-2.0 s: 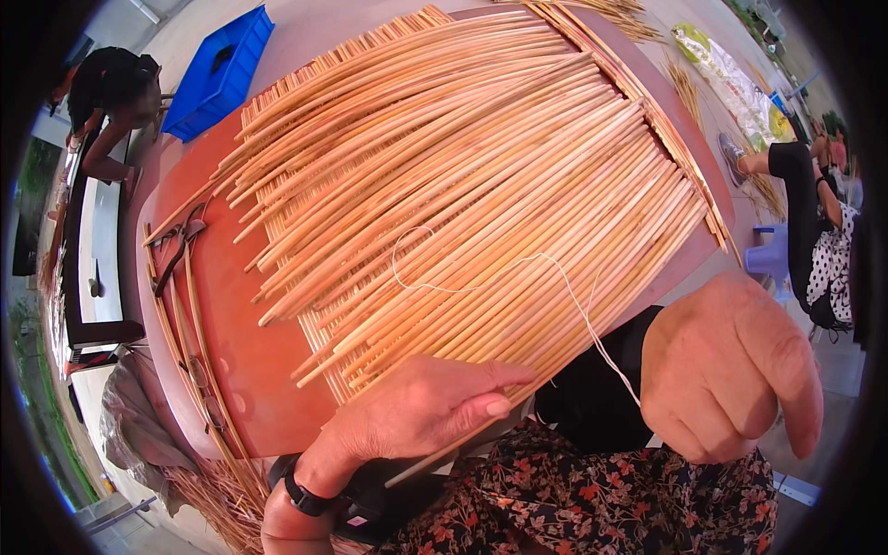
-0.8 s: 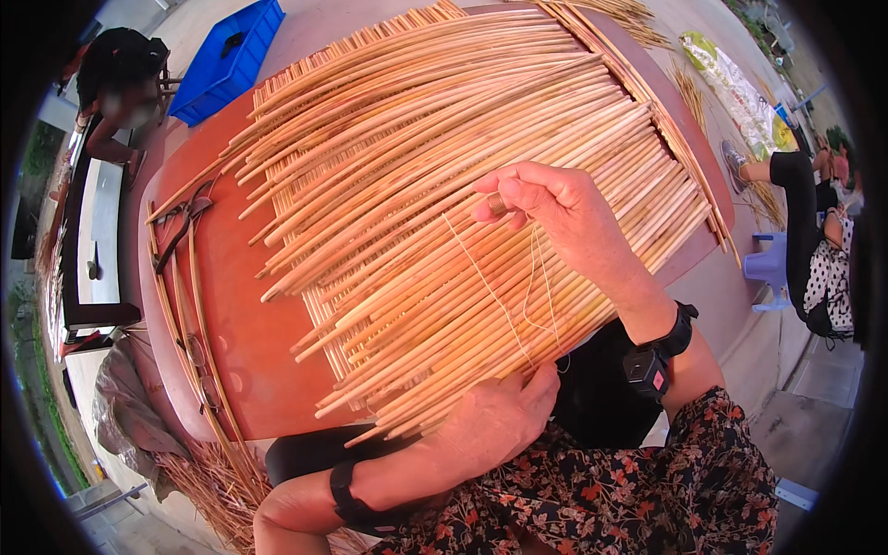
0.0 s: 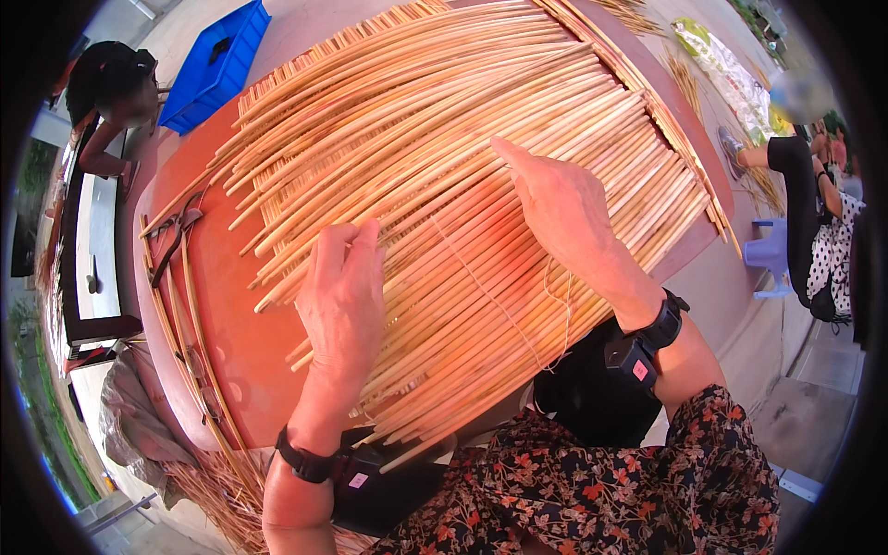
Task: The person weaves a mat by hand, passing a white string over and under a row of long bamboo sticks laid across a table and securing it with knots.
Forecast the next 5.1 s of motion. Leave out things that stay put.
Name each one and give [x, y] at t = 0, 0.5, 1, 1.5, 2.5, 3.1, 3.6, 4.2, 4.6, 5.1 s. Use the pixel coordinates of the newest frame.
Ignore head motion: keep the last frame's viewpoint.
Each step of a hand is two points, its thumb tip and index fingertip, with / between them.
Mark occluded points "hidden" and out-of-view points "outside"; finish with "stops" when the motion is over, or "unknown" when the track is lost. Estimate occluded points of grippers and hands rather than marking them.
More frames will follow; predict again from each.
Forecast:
white string with needle: [536, 361] [539, 364] [540, 368] [543, 364] [537, 371] [511, 386] [521, 385] [519, 381] stops
long bamboo stick: [444, 193] [449, 185] [451, 187] [454, 188] [483, 174] stops
left hand: [375, 253]/[372, 229] [370, 258]/[370, 236] [359, 263]/[362, 243] [370, 257]/[376, 221] [398, 239]/[398, 218] [385, 233]/[388, 213] [397, 231]/[394, 218] stops
right hand: [518, 179]/[499, 146] [526, 184]/[507, 152] [516, 194]/[502, 157] [512, 197]/[500, 157] [559, 167]/[549, 123] [578, 163]/[580, 129] [579, 162]/[582, 129] [600, 155]/[600, 128] [598, 152]/[600, 126] [584, 161]/[582, 135]

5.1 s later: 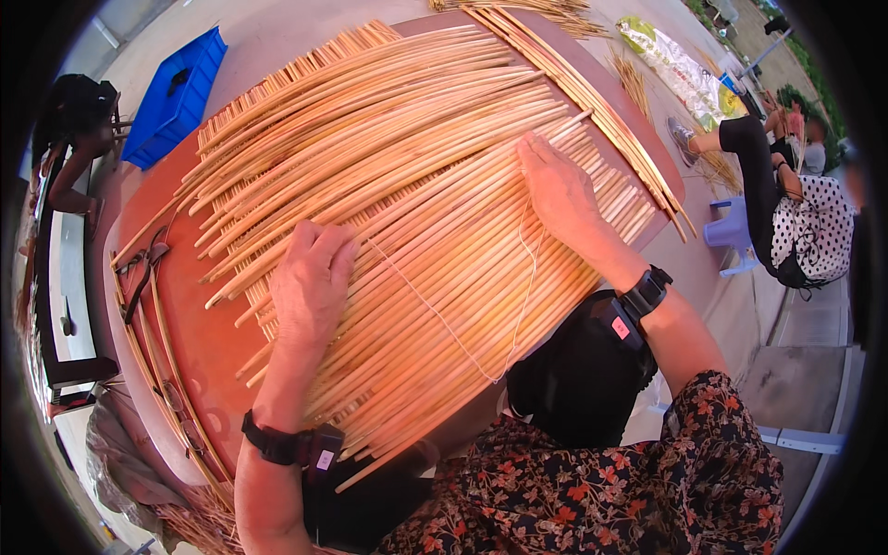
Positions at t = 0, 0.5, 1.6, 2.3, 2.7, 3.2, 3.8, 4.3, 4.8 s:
long bamboo stick: [433, 187] [416, 197] [408, 203] [411, 202] [410, 200] [412, 200] [423, 191] stops
right hand: [530, 166]/[526, 141] [451, 203]/[436, 181] [392, 246]/[404, 249] [401, 257]/[400, 252] [397, 256]/[397, 244] [403, 258]/[402, 240] [419, 233]/[412, 204] [517, 146]/[524, 140] [515, 153]/[520, 145]

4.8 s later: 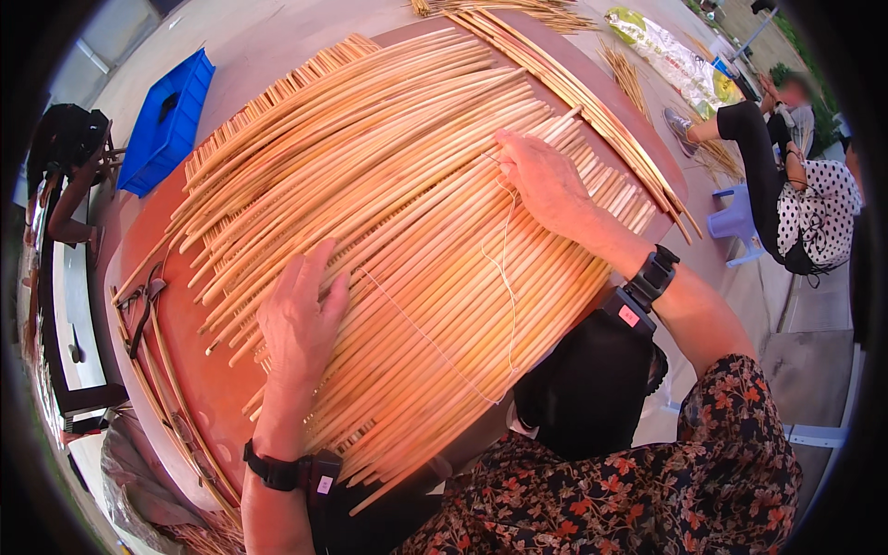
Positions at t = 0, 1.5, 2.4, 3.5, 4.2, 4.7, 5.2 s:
long bamboo stick: [416, 212] [414, 212] [410, 214] [402, 223] stops
left hand: [338, 275]/[329, 249] [352, 269]/[333, 249] [348, 271]/[334, 270] [350, 271]/[335, 264] [344, 272]/[332, 264] [346, 272]/[333, 264] [353, 275]/[336, 273]
right hand: [507, 165]/[512, 156] [507, 168]/[507, 140] [503, 156]/[506, 141] [389, 285]/[393, 279] [389, 286]/[392, 281] [385, 287]/[391, 282] [384, 281]/[386, 277]

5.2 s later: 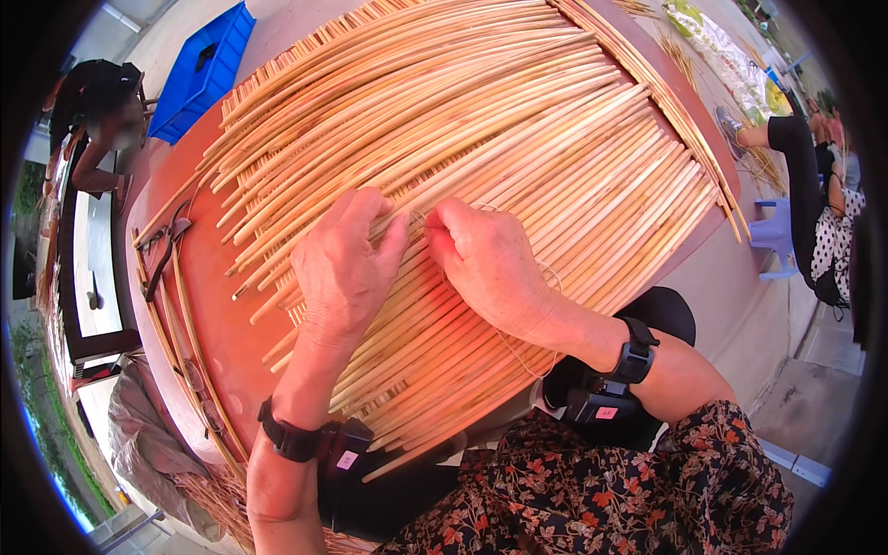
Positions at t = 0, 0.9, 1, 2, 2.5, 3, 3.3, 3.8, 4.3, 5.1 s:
white string with needle: [534, 373] [530, 372] [529, 372] [527, 352] [534, 352] [487, 275] [423, 138] [339, 112] stops
long bamboo stick: [465, 173] [467, 172] [467, 172] [465, 168] [458, 163] [472, 164] [470, 168] [442, 185] [463, 170] [471, 164]
left hand: [400, 222]/[383, 218] [410, 223]/[393, 213] [410, 223]/[393, 213] [410, 219]/[403, 198] [407, 215]/[395, 201] [412, 216]/[400, 202] [408, 214]/[393, 198] [407, 218]/[393, 201] [403, 216]/[394, 202] [460, 292]/[404, 217]
right hand: [434, 232]/[437, 228] [437, 218]/[438, 219] [438, 218]/[438, 219] [424, 208]/[427, 188] [410, 178]/[413, 181] [354, 87]/[369, 108] outside [415, 176]/[400, 186] [385, 115]/[388, 121] [407, 111]/[401, 124]

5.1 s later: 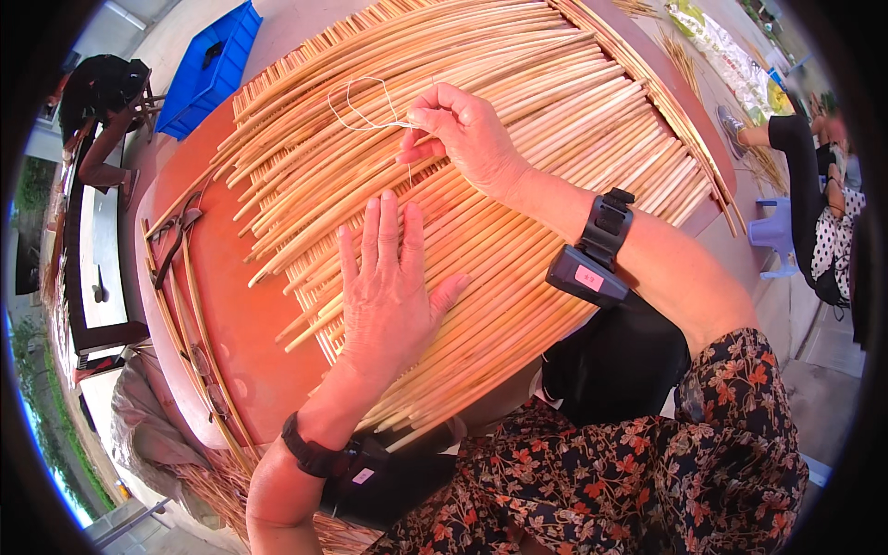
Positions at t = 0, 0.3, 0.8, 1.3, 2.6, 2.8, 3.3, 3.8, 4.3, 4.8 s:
white string with needle: [354, 108] [388, 129] [410, 221] [408, 235] [465, 339] [476, 346] [483, 351] stops
long bamboo stick: hidden hidden [467, 145] [467, 145] [429, 166] [435, 167] [435, 173] [436, 173] [453, 163] [456, 162]
left hand: [460, 278]/[407, 207] [453, 280]/[407, 208] [444, 284]/[405, 206] [451, 281]/[408, 205] [367, 214]/[361, 207] [370, 221]/[363, 209] [361, 219]/[356, 212] [376, 223]/[383, 184] [392, 213]/[392, 190] [393, 214]/[392, 190]
right hand: [411, 107]/[406, 119] [427, 202]/[427, 192] [565, 138]/[563, 98] [559, 143]/[558, 100] [462, 181]/[464, 168] [463, 190]/[455, 167] [459, 192]/[458, 174] [461, 193]/[459, 180] [447, 189]/[461, 187] [442, 215]/[443, 214]

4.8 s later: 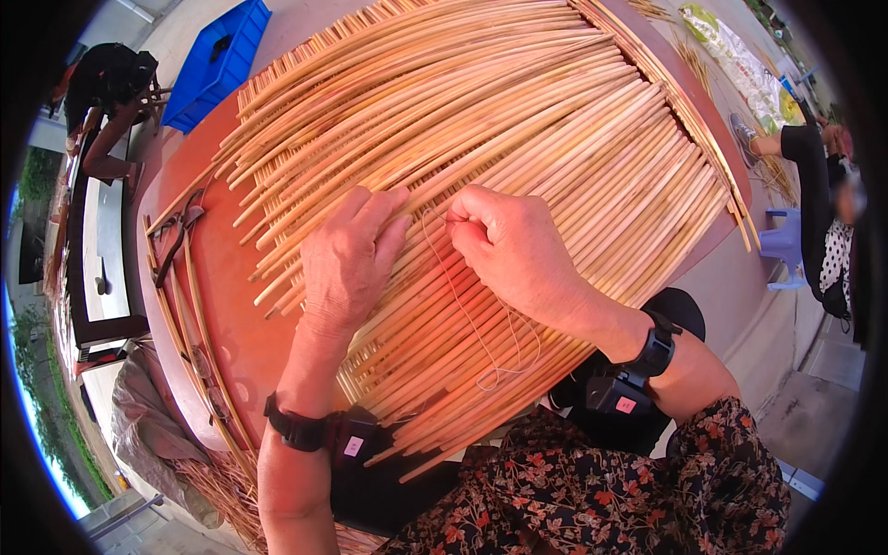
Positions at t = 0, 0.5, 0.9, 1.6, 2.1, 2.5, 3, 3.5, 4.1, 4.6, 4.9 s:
white string with needle: [497, 370] [498, 371] [498, 370] [498, 370] [497, 370] [496, 369] [497, 368] [491, 362] [486, 357] [483, 336] [514, 296]
long bamboo stick: [469, 165] [470, 167] [470, 168] [471, 169] [470, 171] [470, 170] [471, 173] [470, 165] [476, 159] [467, 152] [482, 152]
left hand: [402, 220]/[402, 194] [402, 221]/[399, 199] [402, 221]/[397, 200] [402, 220]/[398, 199] [405, 221]/[401, 201] [407, 224]/[403, 205] [413, 224]/[409, 208] [413, 219]/[404, 199] [427, 227]/[419, 200] [419, 214]/[409, 188] [415, 206]/[406, 185]

